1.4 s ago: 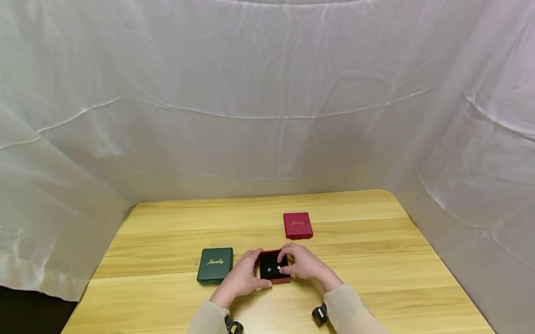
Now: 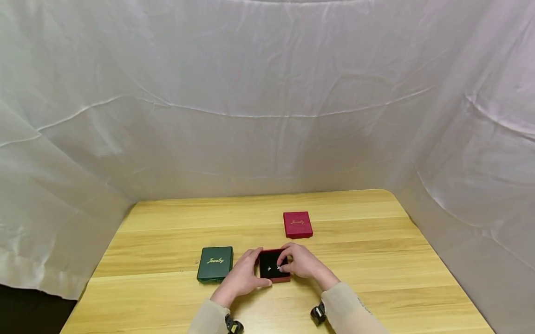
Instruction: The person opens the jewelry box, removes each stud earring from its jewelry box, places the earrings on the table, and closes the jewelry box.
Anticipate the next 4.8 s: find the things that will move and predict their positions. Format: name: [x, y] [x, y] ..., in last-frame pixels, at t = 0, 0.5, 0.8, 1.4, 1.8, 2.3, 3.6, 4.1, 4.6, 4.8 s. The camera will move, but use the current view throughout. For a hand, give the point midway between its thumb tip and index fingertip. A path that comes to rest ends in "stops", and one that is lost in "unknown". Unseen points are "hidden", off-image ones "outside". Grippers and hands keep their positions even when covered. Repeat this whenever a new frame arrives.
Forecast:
small silver stud earring: [279, 268] [280, 269] [282, 270] [301, 257] [323, 255] [341, 257] stops
right hand: [281, 269] [282, 270] [283, 269] [303, 254] [326, 254] [344, 257] [306, 253] [280, 262] [272, 268] [271, 269]

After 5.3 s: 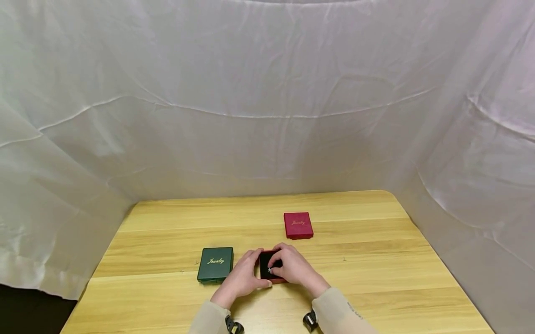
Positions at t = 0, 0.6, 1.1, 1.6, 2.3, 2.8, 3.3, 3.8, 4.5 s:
small silver stud earring: [271, 270] [271, 271] [271, 272] [271, 272] [295, 263] [327, 255] [344, 258] stops
right hand: [272, 270] [272, 271] [272, 271] [273, 271] [296, 260] [329, 254] [346, 257] [348, 255] [348, 250]

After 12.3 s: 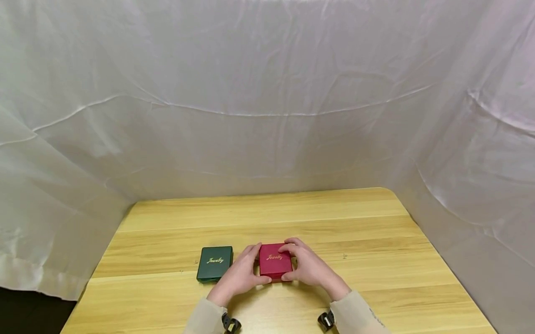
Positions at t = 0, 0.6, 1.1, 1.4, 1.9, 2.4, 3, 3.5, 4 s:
right hand: [281, 263] [281, 266] [281, 267] [281, 267] [281, 269] [281, 269] [285, 260] [285, 260] [292, 259]

